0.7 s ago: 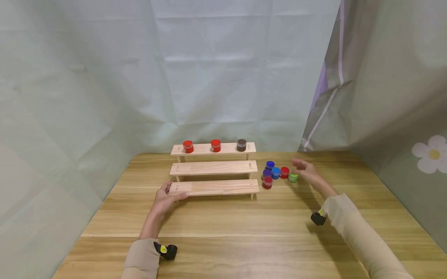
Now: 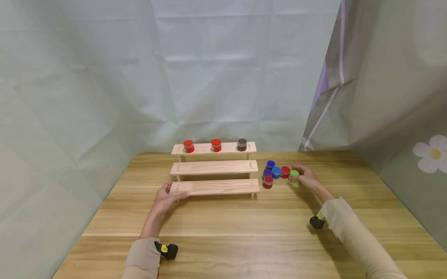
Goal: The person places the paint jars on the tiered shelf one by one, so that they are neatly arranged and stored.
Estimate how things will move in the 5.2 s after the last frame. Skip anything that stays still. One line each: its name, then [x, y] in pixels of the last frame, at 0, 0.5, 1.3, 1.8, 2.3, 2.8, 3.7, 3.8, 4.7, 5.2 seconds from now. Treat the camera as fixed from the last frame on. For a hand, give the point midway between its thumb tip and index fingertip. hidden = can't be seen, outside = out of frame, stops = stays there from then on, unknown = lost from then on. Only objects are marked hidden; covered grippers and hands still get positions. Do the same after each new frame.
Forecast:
light green paint jar: [294, 175] [294, 176] [294, 176] [296, 173] [292, 170] [281, 167] [254, 165] [253, 165] [237, 160] [224, 158]
right hand: [284, 172] [284, 174] [284, 174] [286, 171] [281, 168] [270, 166] [242, 164] [241, 164] [224, 158] [211, 157]

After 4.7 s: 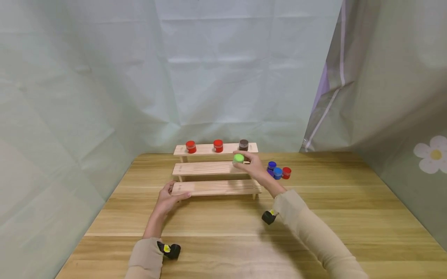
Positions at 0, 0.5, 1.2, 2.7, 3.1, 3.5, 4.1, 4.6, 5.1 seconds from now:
light green paint jar: [239, 160] [226, 159] [206, 164] [192, 166] stops
right hand: [226, 158] [213, 157] [196, 162] [182, 166] [180, 166] [180, 164] [191, 160] [203, 159] [219, 160]

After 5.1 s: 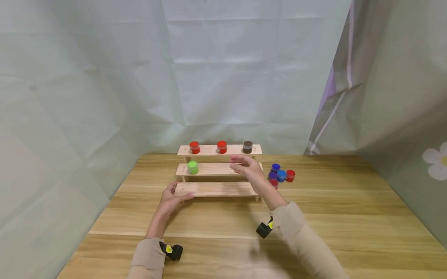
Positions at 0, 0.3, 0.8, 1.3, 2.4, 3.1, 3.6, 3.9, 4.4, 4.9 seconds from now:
right hand: [223, 161] [233, 161] [247, 163] [258, 165] [271, 173] [268, 179] stops

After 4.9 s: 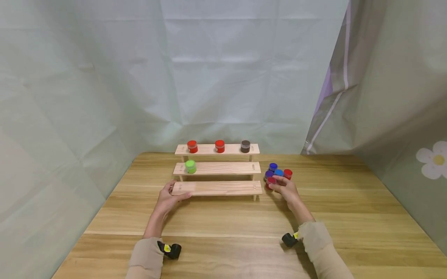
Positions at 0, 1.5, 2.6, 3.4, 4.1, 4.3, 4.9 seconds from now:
dark crimson paint jar: [271, 183] [272, 178] [268, 171] [262, 167] [252, 166] [247, 166] [237, 166]
right hand: [264, 181] [265, 176] [261, 169] [255, 165] [244, 163] [241, 163] [229, 163]

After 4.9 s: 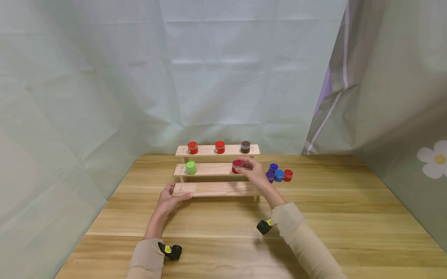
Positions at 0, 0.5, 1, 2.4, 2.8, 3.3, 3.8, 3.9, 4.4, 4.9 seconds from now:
dark crimson paint jar: [237, 167] [230, 167] [226, 166] [221, 166] stops
right hand: [229, 163] [222, 164] [217, 163] [214, 164] [216, 163] [222, 159] [231, 159] [234, 159] [246, 161] [258, 163]

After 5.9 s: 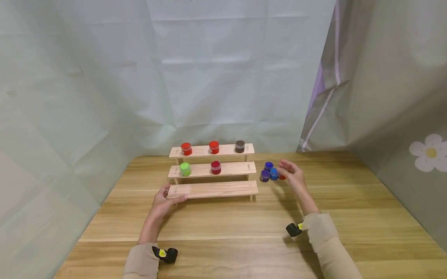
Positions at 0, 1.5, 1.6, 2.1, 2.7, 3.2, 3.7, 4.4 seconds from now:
bright red paint jar: [282, 174] [282, 174] [282, 174] [283, 173] [284, 173] [285, 171] [284, 167] [273, 161]

